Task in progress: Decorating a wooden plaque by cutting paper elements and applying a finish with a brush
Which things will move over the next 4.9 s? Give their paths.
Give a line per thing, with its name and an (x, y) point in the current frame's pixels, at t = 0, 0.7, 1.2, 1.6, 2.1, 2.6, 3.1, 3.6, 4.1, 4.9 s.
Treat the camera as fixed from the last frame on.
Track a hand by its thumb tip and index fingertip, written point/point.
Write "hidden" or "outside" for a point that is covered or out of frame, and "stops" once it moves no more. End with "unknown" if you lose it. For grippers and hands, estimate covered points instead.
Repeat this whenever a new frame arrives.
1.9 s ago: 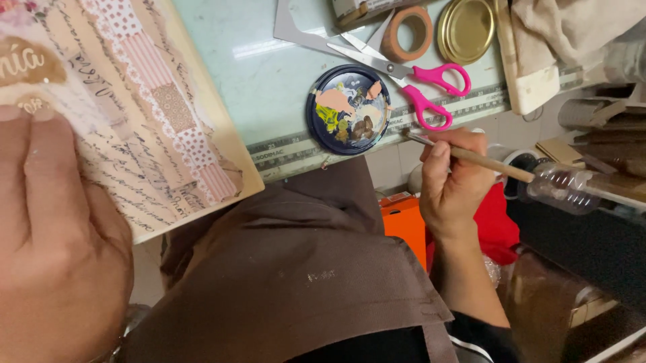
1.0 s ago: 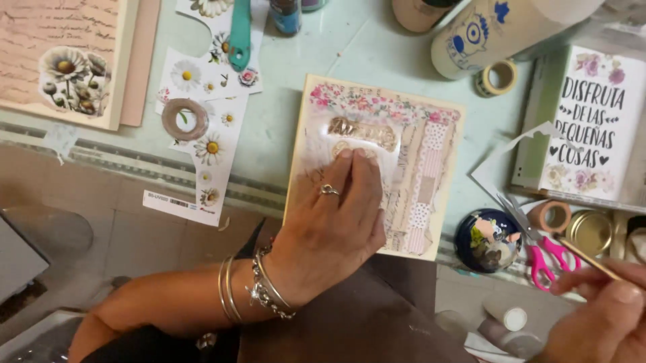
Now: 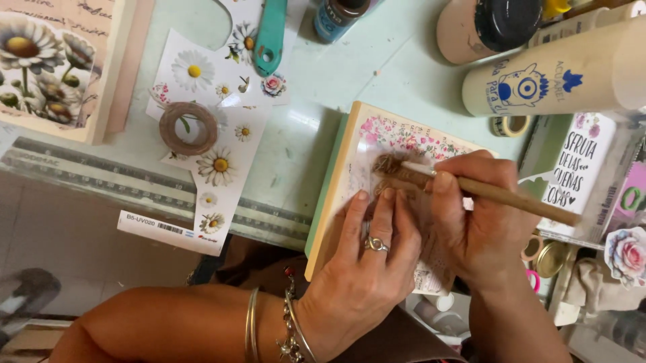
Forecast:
wooden-handled paintbrush: (478, 189) (486, 192) (485, 196) (480, 196) (582, 237) (609, 354) (560, 332) (540, 315) (549, 319) (588, 280)
left hand: (404, 248)/(411, 201) (403, 246)/(406, 203) (404, 247)/(406, 201) (403, 243)/(406, 201) (406, 245)/(411, 204) (428, 250)/(428, 212) (435, 254)/(431, 213) (447, 257)/(438, 215) (446, 253)/(443, 214) (419, 249)/(425, 206)
right hand: (447, 177)/(449, 164) (457, 178)/(458, 172) (459, 184)/(454, 176) (451, 180)/(455, 172) (587, 226)/(559, 222) (603, 338)/(593, 335) (551, 316)/(541, 315) (531, 300)/(525, 299) (538, 300)/(531, 301) (576, 271)/(577, 258)

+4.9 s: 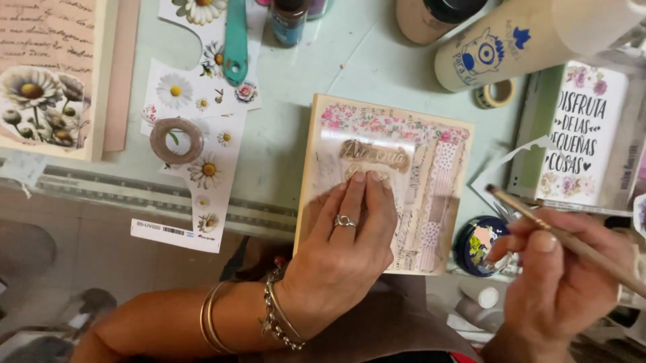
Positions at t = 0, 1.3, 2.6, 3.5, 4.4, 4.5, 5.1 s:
wooden-handled paintbrush: (565, 240) (419, 173) (419, 168) (412, 165) (400, 162) (393, 161) (405, 160)
left hand: (382, 225)/(384, 184) (362, 223)/(370, 173) (358, 216)/(366, 172) (358, 218)/(365, 171) (355, 222)/(365, 176) (353, 222)/(364, 177) (350, 221)/(363, 174)
right hand: (550, 232)/(553, 219) (386, 164)/(398, 153) (387, 159)/(397, 151) (378, 155)/(388, 150) (366, 159)/(373, 146) (362, 156)/(368, 143) (373, 158)/(381, 145)

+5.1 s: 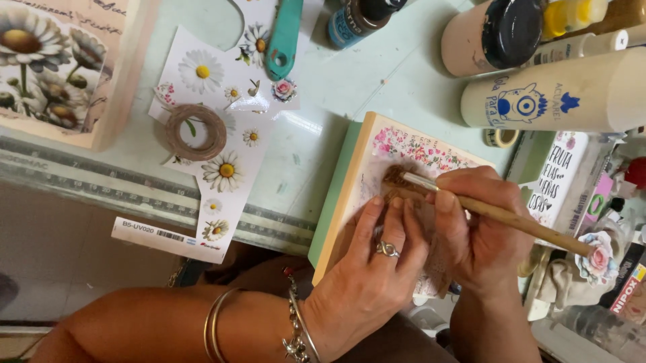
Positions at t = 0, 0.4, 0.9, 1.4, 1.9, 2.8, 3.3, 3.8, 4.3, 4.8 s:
wooden-handled paintbrush: (485, 209) (474, 210) (482, 209) (506, 202) (476, 197) (476, 196) (486, 209) (568, 218) (516, 221) (494, 217)
left hand: (409, 257)/(423, 209) (412, 258)/(423, 210) (410, 259)/(424, 212) (410, 259)/(422, 211) (408, 258)/(422, 213) (410, 257)/(424, 213) (407, 259)/(417, 212) (413, 258)/(418, 214) (418, 259)/(425, 212) (424, 260)/(425, 214)
right hand: (450, 200)/(455, 187) (438, 200)/(444, 185) (442, 198)/(450, 186) (461, 191)/(467, 185) (439, 183)/(442, 174) (437, 183)/(442, 176) (449, 196)/(451, 186) (540, 202)/(545, 193) (490, 207)/(489, 200) (477, 201)/(463, 200)

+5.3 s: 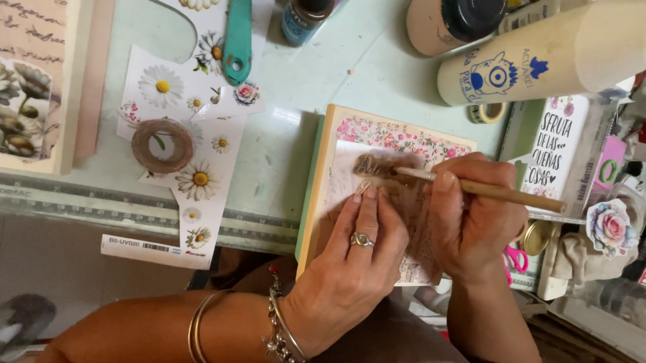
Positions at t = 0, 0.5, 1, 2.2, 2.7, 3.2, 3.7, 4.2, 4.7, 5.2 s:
wooden-handled paintbrush: (472, 188) (583, 289) (585, 340) (537, 306) (513, 299) (525, 297) (554, 305) (526, 285) (572, 261) (477, 192)
left hand: (392, 246)/(391, 199) (406, 234)/(412, 202) (438, 247)/(431, 216) (443, 235)/(429, 211) (442, 231)/(427, 212) (444, 226)/(429, 210) (445, 224)/(428, 207) (431, 231)/(431, 213) (414, 239)/(420, 206) (402, 244)/(402, 198)
right hand: (449, 175)/(450, 171) (582, 280)/(577, 264) (582, 325)/(573, 325) (535, 291)/(503, 295) (508, 288)/(501, 282) (515, 286)/(513, 284) (548, 294)/(538, 291) (519, 275)/(510, 275) (571, 258)/(565, 247) (447, 180)/(446, 172)

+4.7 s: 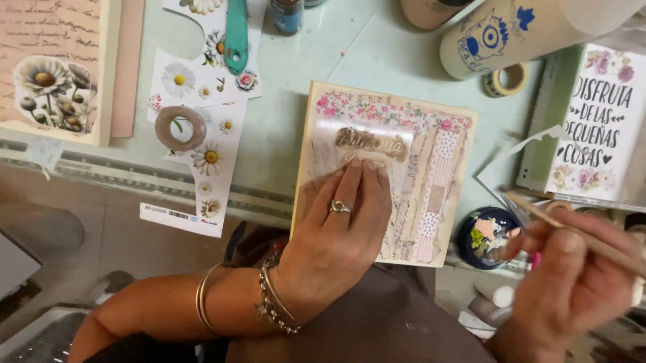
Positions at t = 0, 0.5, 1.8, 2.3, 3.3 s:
wooden-handled paintbrush: (575, 234) (435, 150) (426, 163) (430, 151) (415, 158)
left hand: (373, 201)/(383, 169) (358, 204)/(364, 162) (352, 202)/(355, 156) stops
right hand: (574, 230)/(568, 218) (402, 139)/(409, 133) (389, 147)/(394, 153) (394, 138)/(402, 132) (381, 146)/(389, 141)

